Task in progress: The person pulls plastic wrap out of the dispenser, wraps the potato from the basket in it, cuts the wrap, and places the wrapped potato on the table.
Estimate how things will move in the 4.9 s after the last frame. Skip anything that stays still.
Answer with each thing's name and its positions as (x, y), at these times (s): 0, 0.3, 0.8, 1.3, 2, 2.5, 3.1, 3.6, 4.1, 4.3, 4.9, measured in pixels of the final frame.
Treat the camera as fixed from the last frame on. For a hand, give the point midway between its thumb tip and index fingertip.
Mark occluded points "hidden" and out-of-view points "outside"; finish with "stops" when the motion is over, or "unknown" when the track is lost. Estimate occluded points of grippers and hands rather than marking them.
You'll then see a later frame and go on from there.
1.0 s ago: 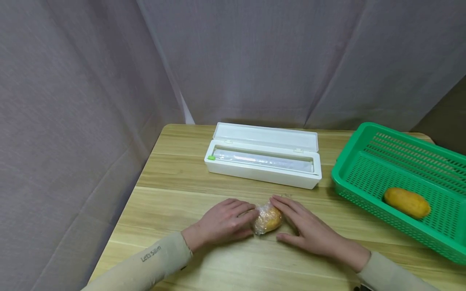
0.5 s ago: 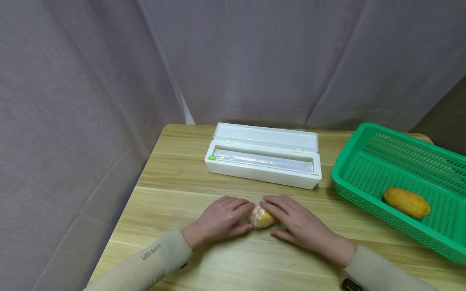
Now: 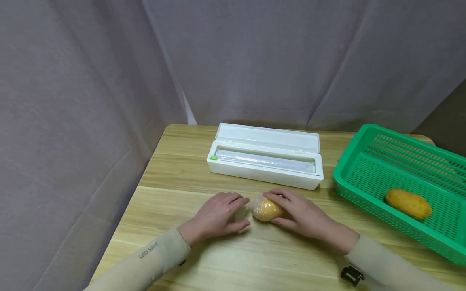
yellow potato in plastic wrap: (268, 209) (296, 214) (329, 226) (330, 221) (328, 218) (333, 221) (333, 228) (331, 219) (326, 216) stops
left hand: (256, 211) (254, 206) (246, 190) (231, 177) (234, 175) (229, 174) stops
right hand: (276, 207) (302, 210) (335, 220) (337, 213) (332, 216) (334, 218) (337, 221) (337, 215) (329, 215) stops

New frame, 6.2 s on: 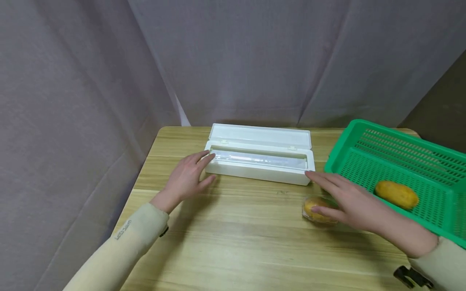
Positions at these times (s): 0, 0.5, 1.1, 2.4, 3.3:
left hand: (224, 165) (228, 156) (231, 157) (227, 161) (227, 162)
right hand: (316, 191) (293, 167) (292, 169) (298, 172) (299, 172)

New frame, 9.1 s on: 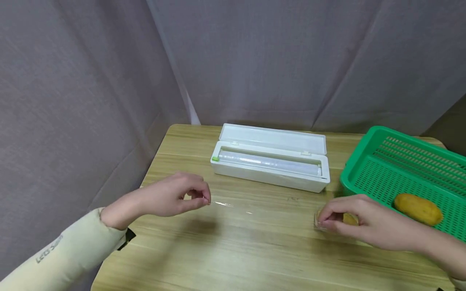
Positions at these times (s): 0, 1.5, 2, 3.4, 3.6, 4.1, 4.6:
sheet of clear plastic wrap: (266, 196) (263, 208) (261, 212) stops
left hand: (214, 204) (224, 223) (221, 226) (221, 207) (224, 212) (222, 217) (225, 218)
right hand: (331, 225) (306, 256) (304, 255) (306, 234) (312, 223) (354, 192) (396, 175)

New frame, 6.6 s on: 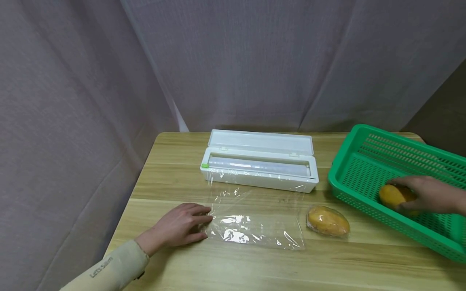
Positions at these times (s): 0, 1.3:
yellow potato: (398, 198) (323, 168)
right hand: (397, 195) (327, 168)

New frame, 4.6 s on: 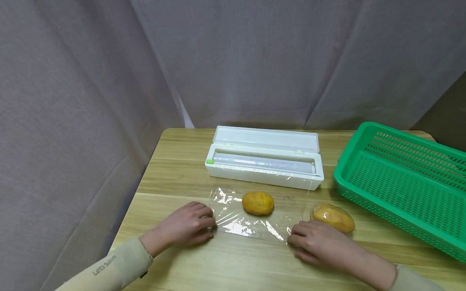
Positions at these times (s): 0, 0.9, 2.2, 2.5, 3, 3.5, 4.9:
sheet of clear plastic wrap: (256, 217) (256, 217) (258, 201) (258, 198) (258, 200) (264, 200) (260, 198)
left hand: (222, 229) (219, 227) (219, 199) (222, 193) (228, 190) (260, 198) (260, 191)
right hand: (298, 247) (303, 242) (303, 213) (305, 207) (305, 202) (304, 202) (276, 207)

